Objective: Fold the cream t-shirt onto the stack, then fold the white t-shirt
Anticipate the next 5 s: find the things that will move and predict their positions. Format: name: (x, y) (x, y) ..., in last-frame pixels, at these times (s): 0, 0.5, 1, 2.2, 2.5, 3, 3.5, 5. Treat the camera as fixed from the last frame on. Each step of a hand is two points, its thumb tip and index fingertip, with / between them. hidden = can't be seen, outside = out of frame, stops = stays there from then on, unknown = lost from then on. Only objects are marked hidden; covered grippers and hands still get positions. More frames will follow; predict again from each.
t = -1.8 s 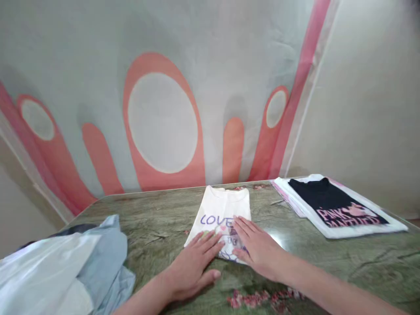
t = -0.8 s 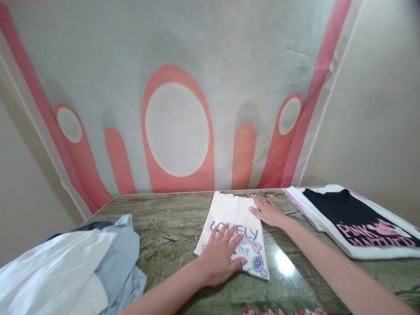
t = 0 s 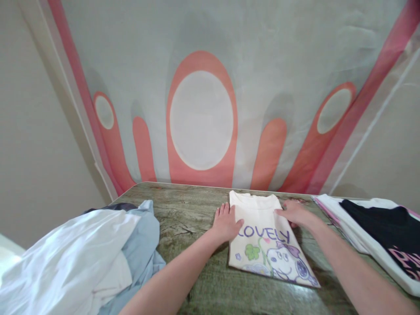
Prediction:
cream t-shirt with LOVELY cartoon print: (264, 231) (270, 227) (273, 226) (261, 233) (261, 234) (263, 230) (264, 232) (268, 227)
left hand: (243, 220)/(233, 206) (260, 231)/(247, 227) (273, 259)/(261, 253) (307, 309)/(288, 258) (267, 247)/(258, 222) (226, 215)/(222, 202) (225, 220)/(219, 212) (229, 208)/(232, 201)
right hand: (276, 210)/(281, 207) (283, 208)/(284, 198) (290, 209)/(292, 206) (273, 206)/(269, 200) (273, 207)/(270, 200) (274, 206)/(272, 200) (293, 219)/(302, 213) (297, 209)/(296, 198)

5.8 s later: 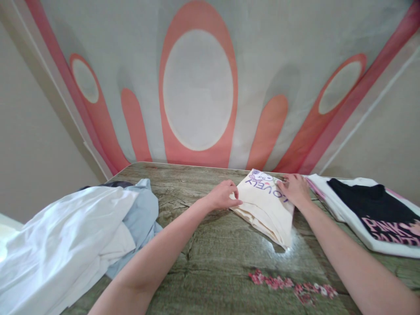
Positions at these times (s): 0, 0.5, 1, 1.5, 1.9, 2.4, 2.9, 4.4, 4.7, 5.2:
left hand: (241, 204)/(238, 200) (253, 227)/(257, 224) (257, 227)/(254, 225) (255, 216)/(251, 218) (258, 217)/(254, 214) (257, 211)/(254, 212) (257, 215)/(254, 215) (252, 220)/(255, 220) (249, 219)/(252, 219) (254, 225)/(255, 225)
right hand: (280, 181)/(284, 177) (261, 217)/(260, 217) (266, 225)/(262, 219) (265, 218)/(262, 218) (268, 213)/(264, 213) (270, 214)/(265, 214) (269, 219)/(264, 217) (276, 237)/(259, 221) (276, 239)/(257, 223) (277, 222)/(266, 219)

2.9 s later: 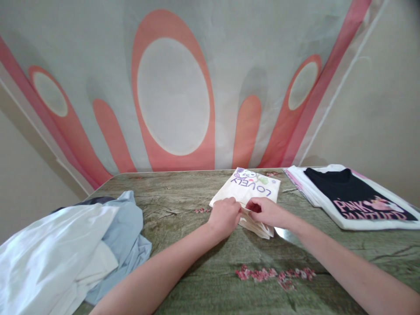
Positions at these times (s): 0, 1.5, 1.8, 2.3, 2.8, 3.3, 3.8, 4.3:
left hand: (241, 213)/(239, 213) (235, 219)/(239, 219) (233, 218)/(237, 218) (238, 224)/(240, 223) (233, 220)/(241, 222) (223, 205)/(223, 204) (224, 216)/(232, 209) (252, 226)/(251, 211)
right hand: (252, 216)/(248, 214) (259, 232)/(243, 219) (258, 234)/(241, 221) (258, 217)/(248, 216) (254, 216)/(240, 209) (245, 217)/(237, 199) (257, 210)/(247, 197) (267, 184)/(265, 180)

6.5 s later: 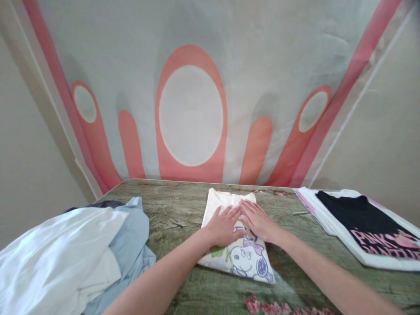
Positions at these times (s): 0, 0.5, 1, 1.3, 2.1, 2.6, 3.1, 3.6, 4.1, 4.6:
cream t-shirt with LOVELY cartoon print: (235, 230) (235, 230) (235, 230) (235, 230) (235, 230) (235, 227) (240, 212) stops
right hand: (242, 216)/(240, 204) (247, 197)/(251, 189) (271, 238)/(264, 222) (264, 294)/(251, 251) (270, 224)/(266, 213) (252, 203)/(253, 202) (254, 189)/(254, 189) (277, 224)/(279, 228) (283, 239)/(282, 245) (282, 239)/(280, 243)

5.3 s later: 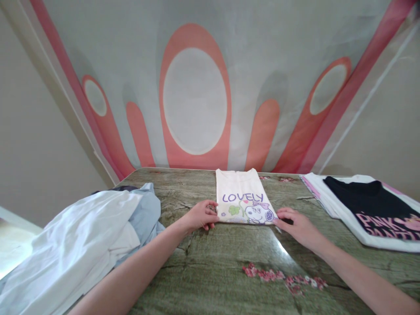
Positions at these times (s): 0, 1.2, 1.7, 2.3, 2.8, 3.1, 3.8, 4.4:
left hand: (221, 221)/(218, 208) (223, 219)/(220, 206) (241, 248)/(240, 219) (251, 216)/(249, 201) (253, 225)/(250, 205) (256, 232)/(251, 208) (255, 232)/(251, 208) (240, 210)/(245, 197)
right hand: (274, 220)/(274, 222) (276, 223)/(272, 206) (266, 237)/(258, 214) (249, 207)/(249, 192) (251, 213)/(255, 199) (252, 208)/(249, 194) (251, 179)/(256, 173) (243, 221)/(243, 202)

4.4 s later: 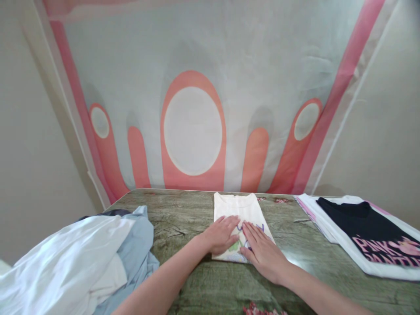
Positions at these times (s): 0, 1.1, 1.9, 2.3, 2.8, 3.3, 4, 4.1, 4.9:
cream t-shirt with LOVELY cartoon print: (241, 224) (241, 224) (243, 224) (242, 230) (261, 251) (342, 242) (385, 228) (386, 228) (382, 229)
left hand: (239, 237)/(243, 222) (231, 208)/(232, 197) (223, 194)/(219, 193) (229, 197)/(228, 196) (231, 212)/(237, 210) (283, 200)/(285, 193) (326, 208)/(320, 202) (328, 208)/(320, 203) (347, 229)/(333, 212)

